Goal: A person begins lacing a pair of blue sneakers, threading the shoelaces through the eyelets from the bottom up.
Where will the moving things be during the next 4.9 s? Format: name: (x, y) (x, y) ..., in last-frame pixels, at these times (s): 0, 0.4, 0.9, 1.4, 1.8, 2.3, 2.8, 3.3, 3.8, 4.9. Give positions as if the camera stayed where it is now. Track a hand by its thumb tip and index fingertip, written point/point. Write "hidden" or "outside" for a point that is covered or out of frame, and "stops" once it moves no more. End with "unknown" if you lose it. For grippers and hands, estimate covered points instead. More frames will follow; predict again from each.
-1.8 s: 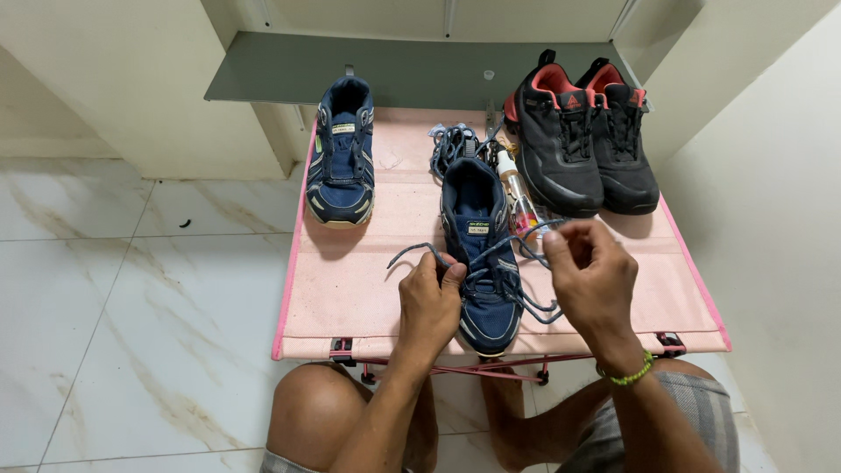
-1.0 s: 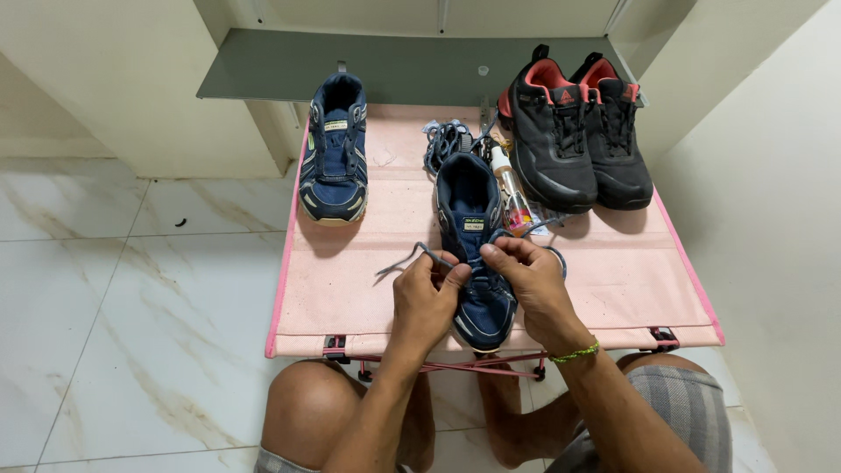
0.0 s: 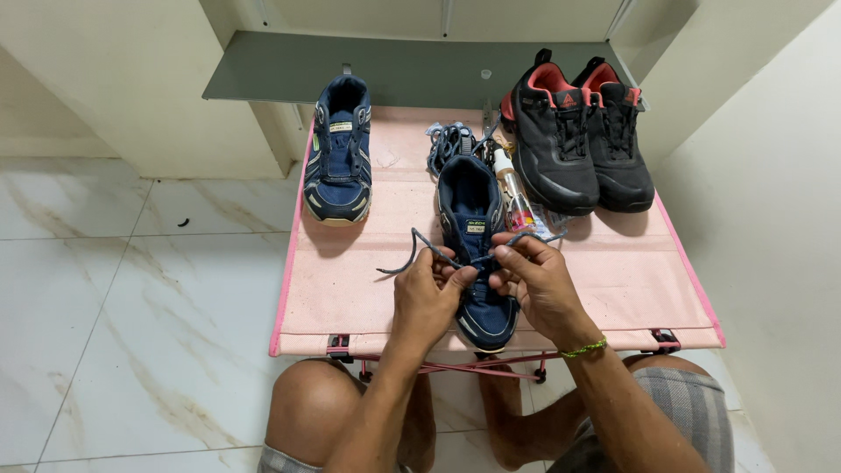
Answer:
left hand: (480, 266)/(449, 258) (455, 252)/(443, 259) (474, 267)/(446, 261) (466, 257)/(449, 260) (463, 256)/(449, 263) (439, 252)/(434, 260) (442, 256)/(438, 261) (438, 252)/(430, 257) (428, 251)/(428, 263) (428, 248)/(425, 258)
right hand: (501, 247)/(496, 238) (497, 246)/(493, 240) (475, 265)/(480, 248) (476, 265)/(476, 255) (491, 252)/(485, 255) (498, 255)/(511, 236) (499, 255)/(500, 231) (499, 258)/(504, 234) (498, 258)/(525, 218) (489, 267)/(493, 249)

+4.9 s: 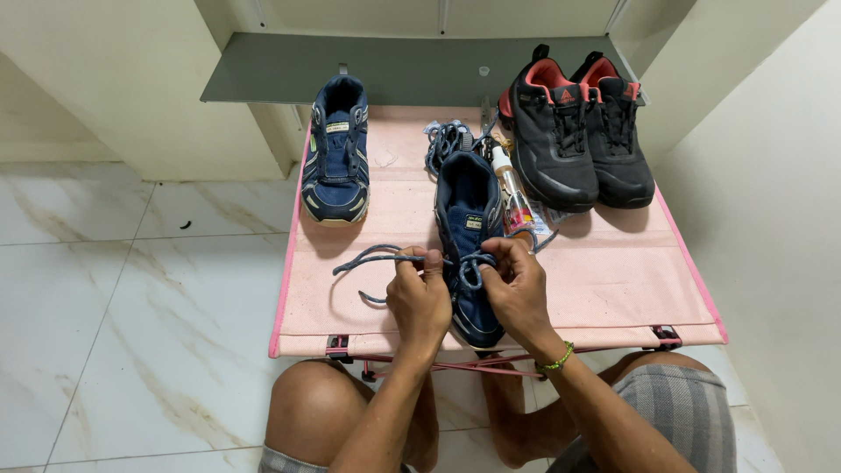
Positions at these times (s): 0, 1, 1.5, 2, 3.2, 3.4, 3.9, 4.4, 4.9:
left hand: (426, 247)/(423, 257) (448, 250)/(444, 263) (452, 251)/(446, 264) (469, 257)/(445, 259) (458, 253)/(449, 265) (461, 253)/(452, 264) (458, 255)/(454, 268) (459, 256)/(453, 266) (453, 250)/(458, 245)
right hand: (488, 264)/(491, 247) (503, 255)/(484, 220) (486, 238)/(489, 241) (540, 248)/(547, 247) (491, 251)/(499, 249) (507, 234)/(503, 242) (478, 246)/(477, 251) (490, 258)/(491, 242) (477, 246)/(489, 235)

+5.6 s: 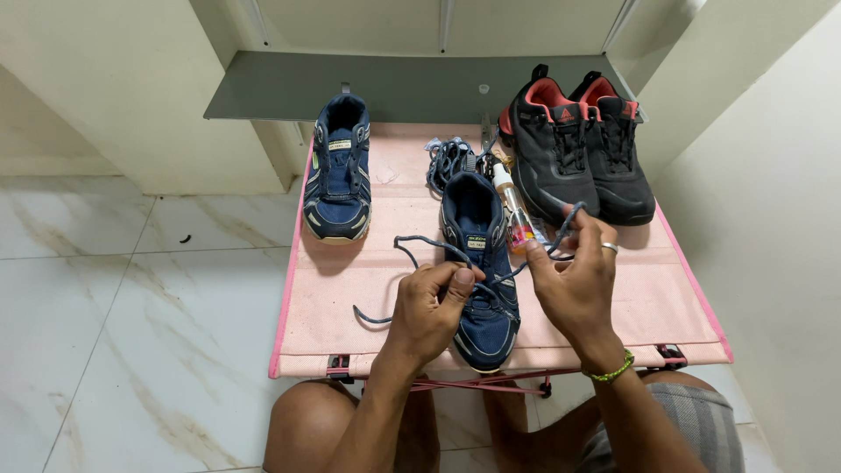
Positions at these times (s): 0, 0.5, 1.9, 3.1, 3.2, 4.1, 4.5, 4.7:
blue-gray shoelace: (488, 285) (489, 282) (476, 247) (470, 255) (470, 254) (482, 275) (466, 239) (468, 239)
left hand: (474, 267)/(485, 277) (480, 269)/(491, 285) (437, 251)/(427, 247) (413, 254)/(431, 247) (420, 263)/(439, 257) (486, 271)/(483, 260) stops
right hand: (535, 244)/(575, 209) (517, 248)/(554, 233) (523, 257)/(522, 246) (488, 259)/(493, 234) (483, 263)/(495, 231) (487, 268)/(491, 264) (486, 270)/(499, 253) (502, 265)/(509, 251)

